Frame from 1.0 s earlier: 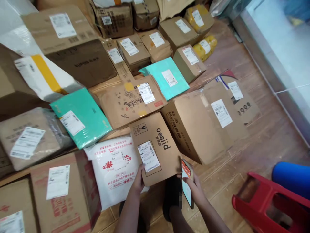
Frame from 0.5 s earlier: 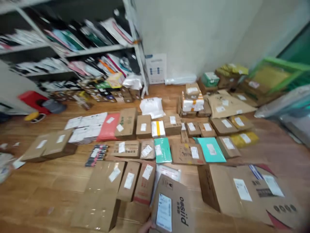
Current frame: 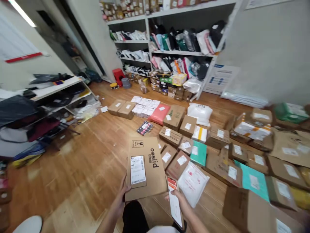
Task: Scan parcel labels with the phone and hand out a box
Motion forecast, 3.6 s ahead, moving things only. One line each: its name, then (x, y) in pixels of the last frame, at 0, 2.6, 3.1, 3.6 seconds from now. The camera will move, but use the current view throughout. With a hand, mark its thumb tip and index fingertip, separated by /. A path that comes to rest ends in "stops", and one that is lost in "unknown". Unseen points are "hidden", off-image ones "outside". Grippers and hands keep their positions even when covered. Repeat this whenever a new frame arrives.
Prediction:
brown piiseo cardboard box: (145, 168) (110, 55) (127, 62) (139, 76)
smartphone: (175, 203) (111, 64) (130, 71) (142, 84)
left hand: (129, 183)/(128, 173) (110, 63)/(112, 64) (129, 70)/(129, 71) unknown
right hand: (171, 191)/(168, 192) (113, 63)/(112, 64) (132, 70)/(131, 70) (142, 84)/(142, 83)

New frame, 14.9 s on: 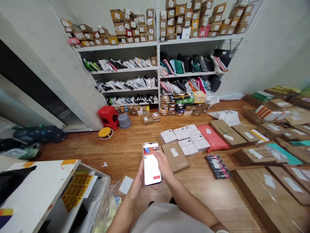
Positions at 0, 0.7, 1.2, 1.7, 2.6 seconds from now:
smartphone: (152, 164) (124, 164) (124, 160) (122, 157) (121, 155)
left hand: (142, 166)/(145, 156) (112, 166)/(119, 155) (113, 161)/(119, 152) (115, 162)/(117, 151) (117, 162)/(118, 150)
right hand: (154, 154)/(152, 153) (129, 165)/(125, 157) (130, 163)/(124, 154) (125, 163)/(122, 152) (125, 163)/(122, 149)

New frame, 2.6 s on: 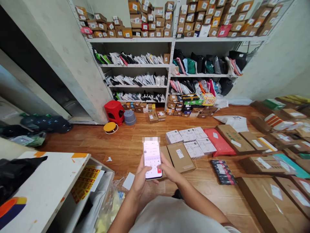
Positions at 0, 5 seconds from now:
smartphone: (152, 159) (160, 109)
right hand: (159, 168)/(153, 153) (162, 108)/(161, 109)

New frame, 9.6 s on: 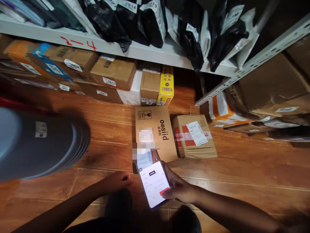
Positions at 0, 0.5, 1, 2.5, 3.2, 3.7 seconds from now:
smartphone: (153, 179) (147, 175) (151, 175) (180, 162) (178, 159) (176, 157)
right hand: (164, 200)/(154, 168) (156, 195)/(148, 164) (161, 197)/(151, 164) (186, 176)/(180, 154) (183, 173)/(179, 151) (182, 171)/(177, 148)

